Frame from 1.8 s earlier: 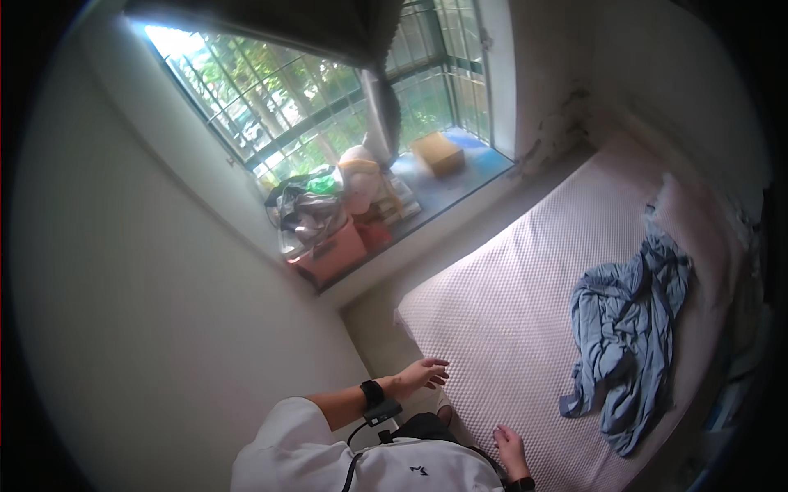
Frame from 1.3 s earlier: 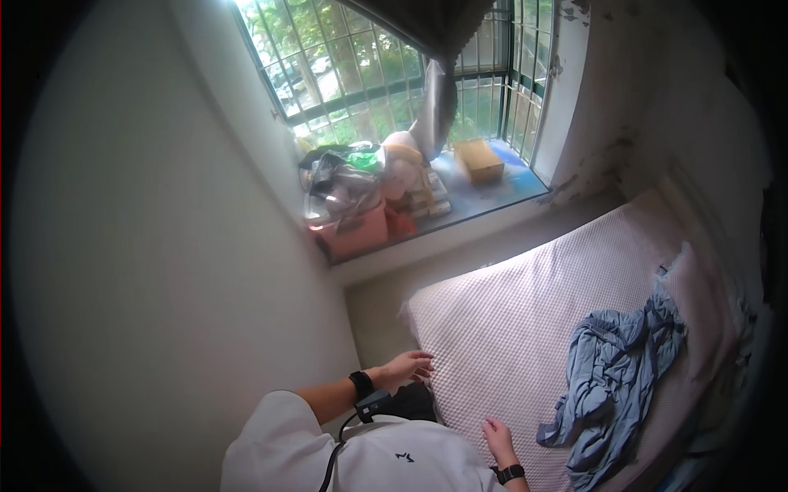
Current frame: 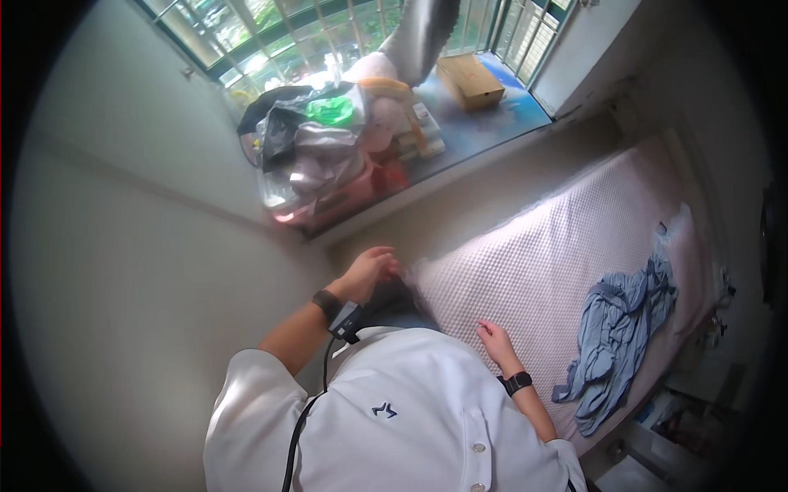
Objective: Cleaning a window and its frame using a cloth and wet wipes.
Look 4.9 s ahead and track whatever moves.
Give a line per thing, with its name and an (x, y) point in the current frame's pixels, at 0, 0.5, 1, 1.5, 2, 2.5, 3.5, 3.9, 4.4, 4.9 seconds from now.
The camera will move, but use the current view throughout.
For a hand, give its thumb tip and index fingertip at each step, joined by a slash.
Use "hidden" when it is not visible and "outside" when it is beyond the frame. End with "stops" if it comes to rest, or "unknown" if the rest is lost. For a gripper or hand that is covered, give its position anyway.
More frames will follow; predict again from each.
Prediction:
left hand: (390, 255)/(394, 251) (373, 183)/(378, 184) (328, 133)/(329, 121) (325, 132)/(327, 130) (332, 136)/(328, 138) (327, 129)/(325, 131) (317, 130)/(317, 133) stops
right hand: (477, 328)/(477, 323) (445, 265)/(447, 263) (464, 256)/(466, 255) (497, 199)/(499, 197) (457, 181)/(459, 178) (449, 180)/(452, 176) (451, 185)/(453, 179) stops

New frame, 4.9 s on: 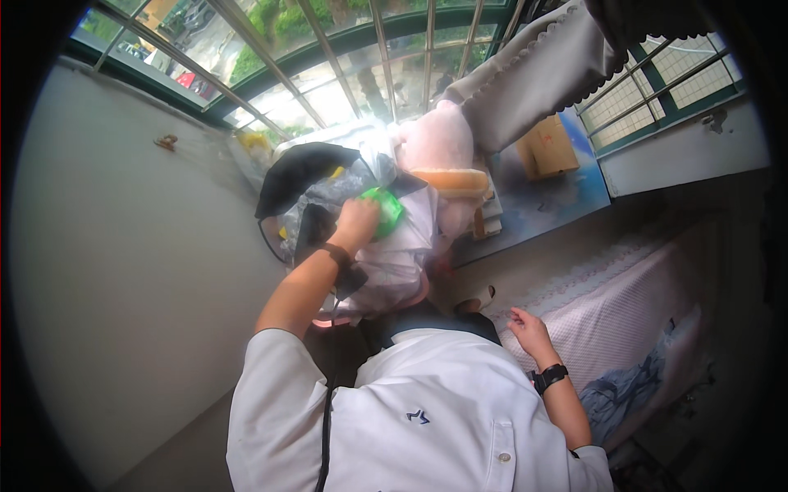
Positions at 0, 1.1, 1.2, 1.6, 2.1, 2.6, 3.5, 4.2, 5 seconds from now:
green wet wipes packet: (383, 212) (418, 241) (419, 240) (419, 236) (408, 243) (391, 233) (373, 228) (379, 221) (381, 227)
white wet wipe: hidden hidden hidden hidden hidden (408, 235) (468, 198) (466, 266) (514, 270)
left hand: (372, 214)/(371, 214) (395, 249)/(397, 244) (396, 248)/(398, 243) (401, 236)/(402, 233) (402, 242)/(395, 223) (387, 239)/(389, 225) (358, 232)/(360, 224) (366, 223)/(368, 212) (381, 237)/(370, 214)
right hand: (509, 324)/(513, 309) (436, 228)/(443, 226) (438, 228)/(445, 226) (436, 242)/(439, 224) (418, 242)/(421, 238) (420, 228)/(423, 228) (498, 180)/(488, 181) (466, 223)/(459, 219) (523, 233)/(517, 234)

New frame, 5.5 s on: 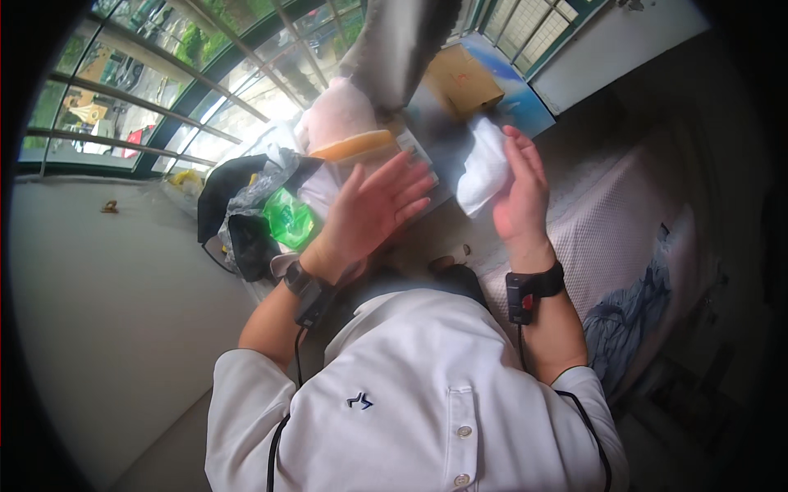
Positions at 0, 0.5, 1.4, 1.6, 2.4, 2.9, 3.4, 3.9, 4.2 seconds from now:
white wet wipe: (483, 167) (529, 164) (600, 129) (601, 122) (635, 118) (620, 104) (611, 90) (590, 78) (595, 80)
left hand: (365, 162)/(413, 155) (527, 144)/(534, 136) (593, 126)/(597, 139) (595, 131)/(604, 128) (621, 104)/(625, 96) (615, 101)/(621, 101) (601, 94)/(609, 92) (588, 81)/(592, 83) (589, 74)/(591, 77)
right hand: (505, 141)/(497, 130) (534, 195)/(538, 179) (613, 121)/(599, 113) (622, 115)/(605, 109) (651, 109)/(630, 95) (637, 101)/(614, 88) (636, 92)/(618, 78) (615, 81)/(601, 72) (613, 86)/(604, 80)

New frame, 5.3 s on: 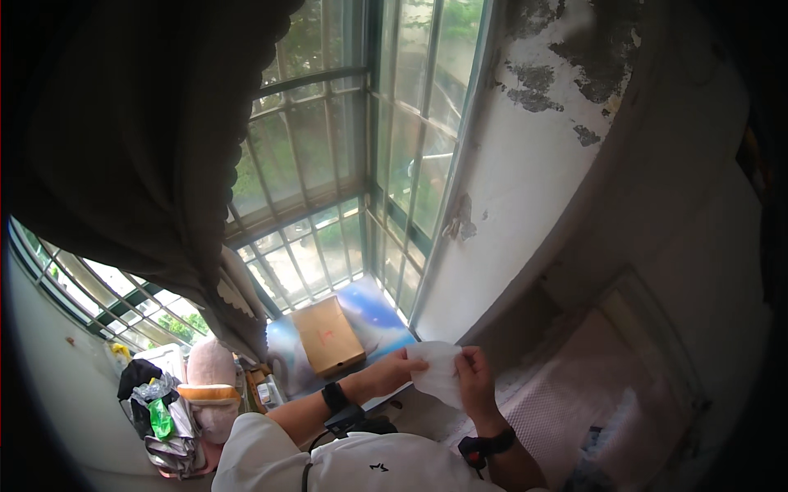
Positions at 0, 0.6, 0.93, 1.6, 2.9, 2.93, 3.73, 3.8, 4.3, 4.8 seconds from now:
white wet wipe: (436, 371) (436, 309) (421, 299) (445, 164) (464, 96) (457, 92) (475, 10) (460, 28) (442, 125) (441, 131)
left hand: (427, 363)/(435, 356) (406, 308)/(409, 302) (425, 333)/(434, 327) (442, 177)/(440, 157) (471, 117)/(475, 102) (469, 109)/(471, 97) (490, 32)/(497, 27) (480, 51)/(487, 45) (450, 138)/(453, 134) (445, 136)/(448, 136)
right hand: (457, 356)/(456, 355) (459, 287)/(458, 283) (399, 324)/(391, 313) (471, 339)/(469, 328) (467, 337)/(466, 330) (466, 335)/(465, 328) (471, 341)/(469, 335) (468, 339)/(466, 334) (454, 340)/(457, 332) (458, 338)/(458, 330)

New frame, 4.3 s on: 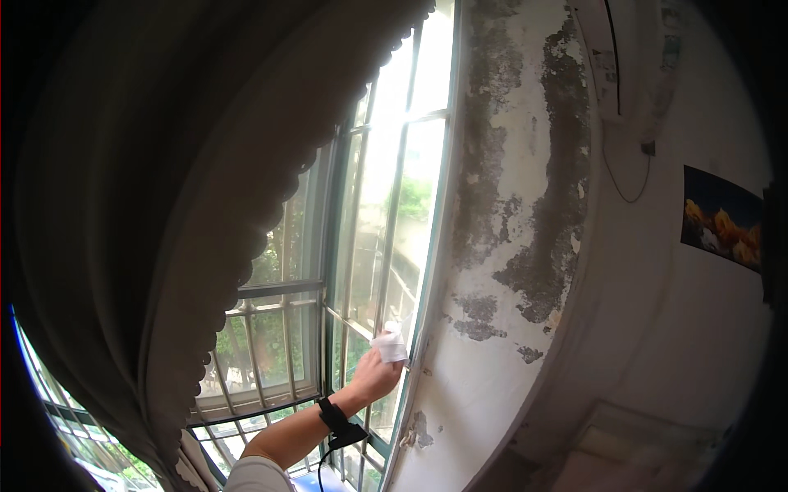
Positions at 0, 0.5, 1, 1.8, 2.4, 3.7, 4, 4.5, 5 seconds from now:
white wet wipe: (390, 344) (390, 350) (396, 286) (422, 132) (422, 130) (402, 347) (404, 362) (322, 368) (360, 344)
left hand: (398, 358)/(401, 352) (394, 355)/(396, 355) (389, 290)/(388, 297) (430, 152)/(427, 149) (427, 148)/(437, 145) (403, 331)/(396, 333) (406, 354)/(401, 354) (321, 358)/(327, 354) (373, 357)/(374, 357)

